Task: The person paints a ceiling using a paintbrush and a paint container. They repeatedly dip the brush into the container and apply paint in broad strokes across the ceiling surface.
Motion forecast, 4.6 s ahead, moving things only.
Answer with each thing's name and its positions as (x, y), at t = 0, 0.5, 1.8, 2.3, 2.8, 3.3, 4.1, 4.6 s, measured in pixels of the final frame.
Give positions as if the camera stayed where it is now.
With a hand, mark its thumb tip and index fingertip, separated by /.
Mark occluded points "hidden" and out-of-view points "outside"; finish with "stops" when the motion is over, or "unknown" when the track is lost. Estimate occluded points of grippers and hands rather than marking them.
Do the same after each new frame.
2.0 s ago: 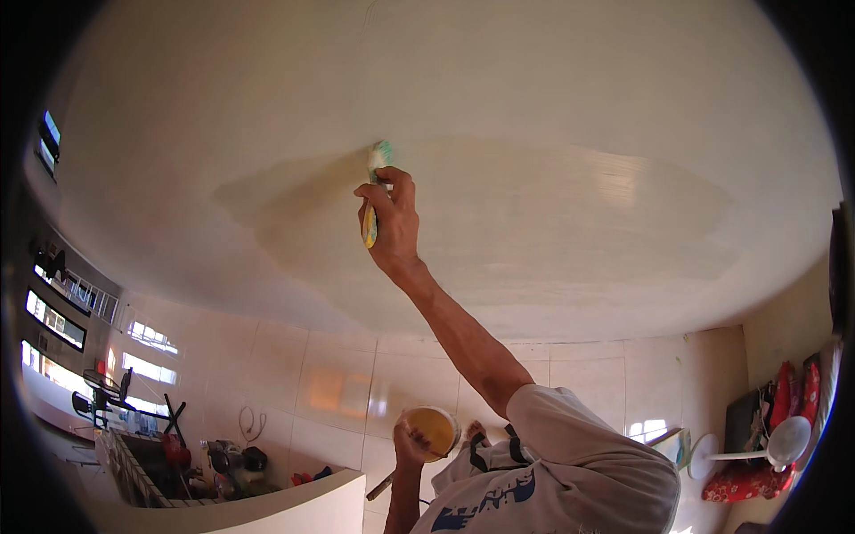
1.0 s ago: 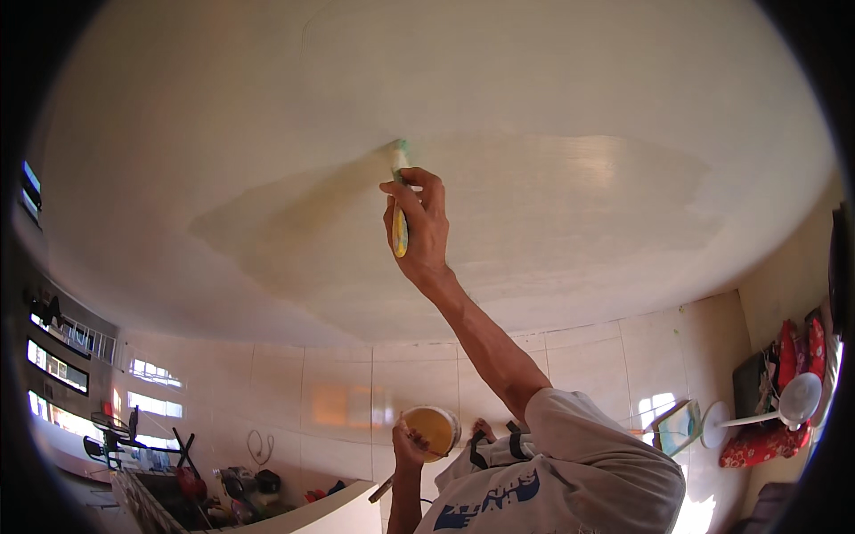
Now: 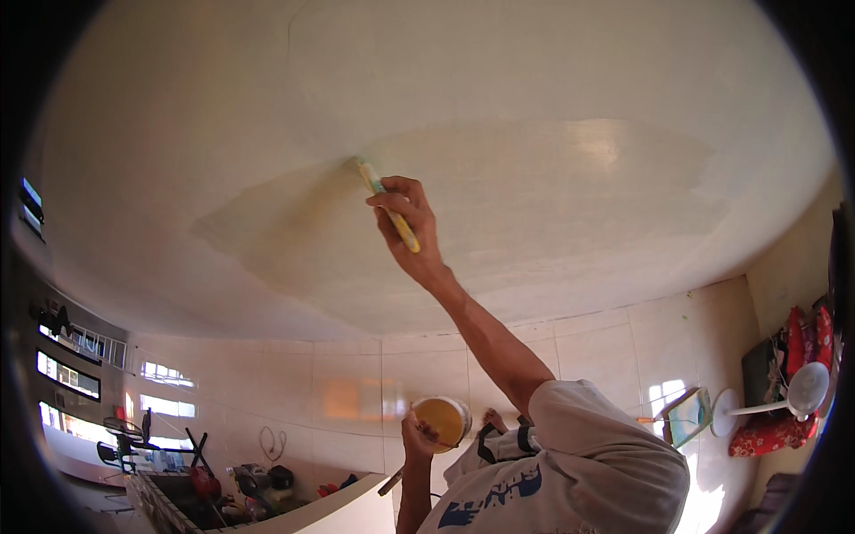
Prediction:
yellow-handled paintbrush: (385, 200) (542, 203) (450, 233) (545, 233) (554, 239) (476, 241) (496, 235) (639, 215)
right hand: (385, 211)/(377, 201) (532, 213)/(527, 203) (448, 240)/(444, 233) (535, 242)/(534, 234) (551, 241)/(551, 236) (473, 250)/(473, 242) (495, 243)/(493, 236) (633, 217)/(634, 209)

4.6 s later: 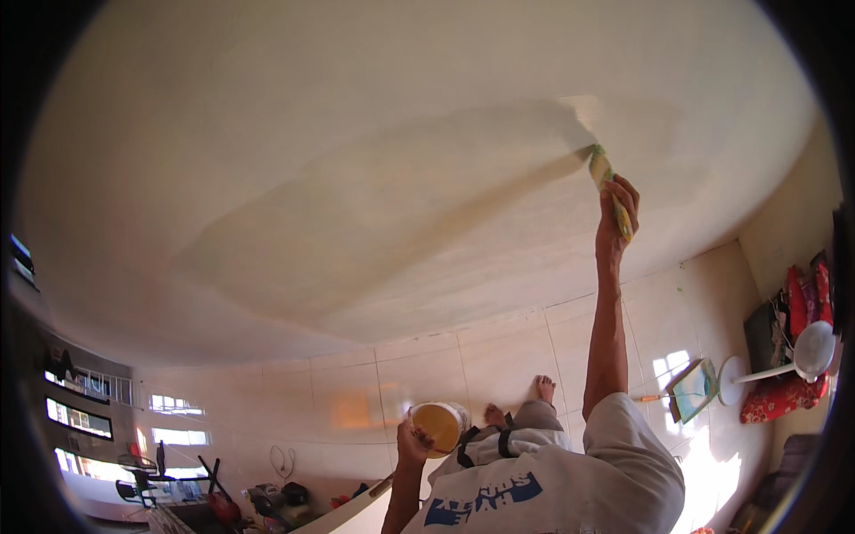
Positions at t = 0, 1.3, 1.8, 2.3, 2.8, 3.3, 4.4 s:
yellow-handled paintbrush: (611, 190) (599, 269) (548, 337) (658, 226) (641, 261) (589, 301) hidden
small white paint bucket: (437, 429) (441, 423) (461, 411) (494, 387) (564, 354) (600, 314) (582, 327)
left hand: (405, 418)/(417, 427) (421, 408)/(433, 418) (438, 394)/(447, 407) (459, 371)/(470, 383) (527, 339)/(543, 346) (575, 289)/(595, 301) (555, 293)/(580, 305)
right hand: (605, 192)/(605, 183) (617, 273)/(606, 264) (573, 332)/(551, 330) (663, 234)/(657, 221) (645, 257)/(638, 254) (589, 305)/(587, 302) (561, 318)/(560, 323)

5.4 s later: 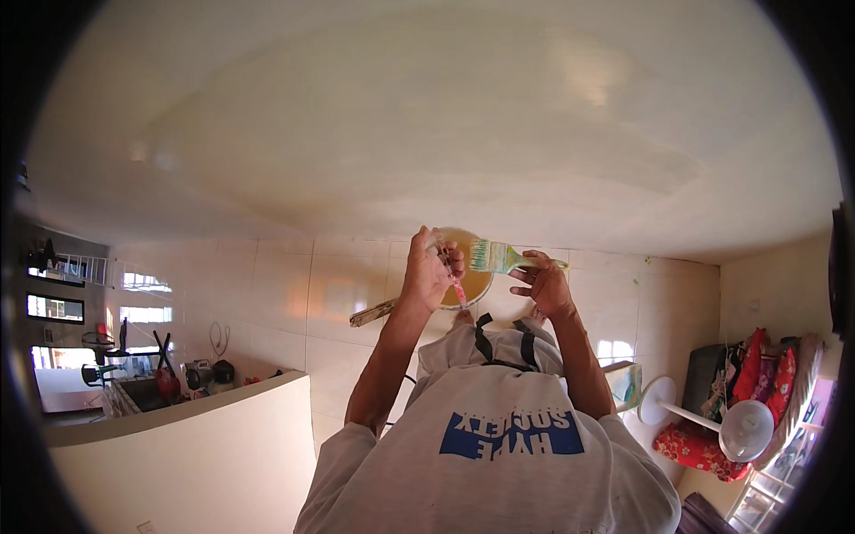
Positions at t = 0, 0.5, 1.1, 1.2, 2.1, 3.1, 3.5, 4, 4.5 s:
yellow-handled paintbrush: (513, 260) (642, 156) (663, 125) (672, 131) (722, 170) (682, 176) (636, 170) (701, 193) (612, 158)
left hand: (421, 226)/(452, 245) (405, 243)/(423, 259) (409, 251)/(425, 266) (411, 251)/(425, 265) (417, 251)/(428, 264) stops
right hand: (542, 258)/(523, 254) (646, 167)/(643, 155) (658, 132)/(661, 121) (666, 136)/(670, 125) (716, 169)/(721, 163) (670, 177)/(672, 175) (628, 178)/(632, 175) (694, 194)/(693, 194) (609, 171)/(612, 167)

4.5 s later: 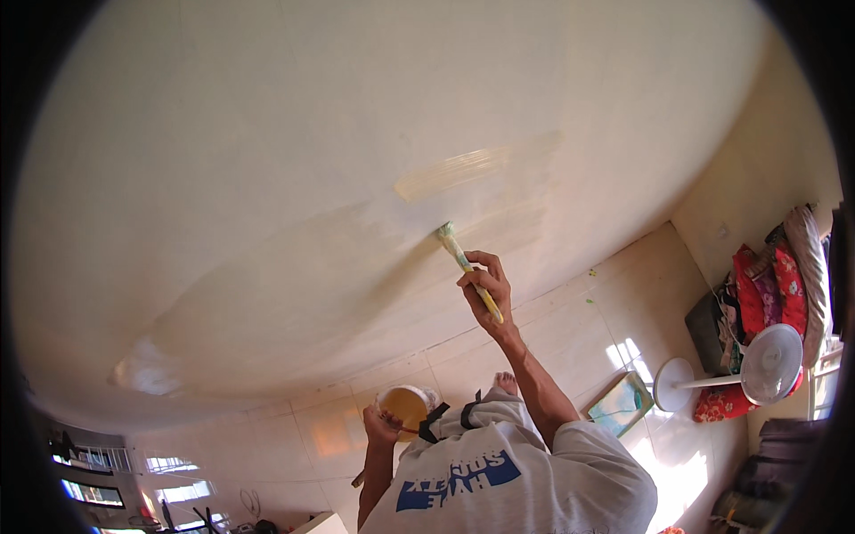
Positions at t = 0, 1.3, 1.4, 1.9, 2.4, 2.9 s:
yellow-handled paintbrush: (466, 267) (594, 186) (606, 186) (481, 220) (443, 232) (384, 254)
right hand: (472, 279)/(469, 278) (593, 189)/(592, 186) (601, 188)/(600, 181) (475, 225)/(472, 220) (436, 238)/(429, 234) (381, 263)/(372, 258)

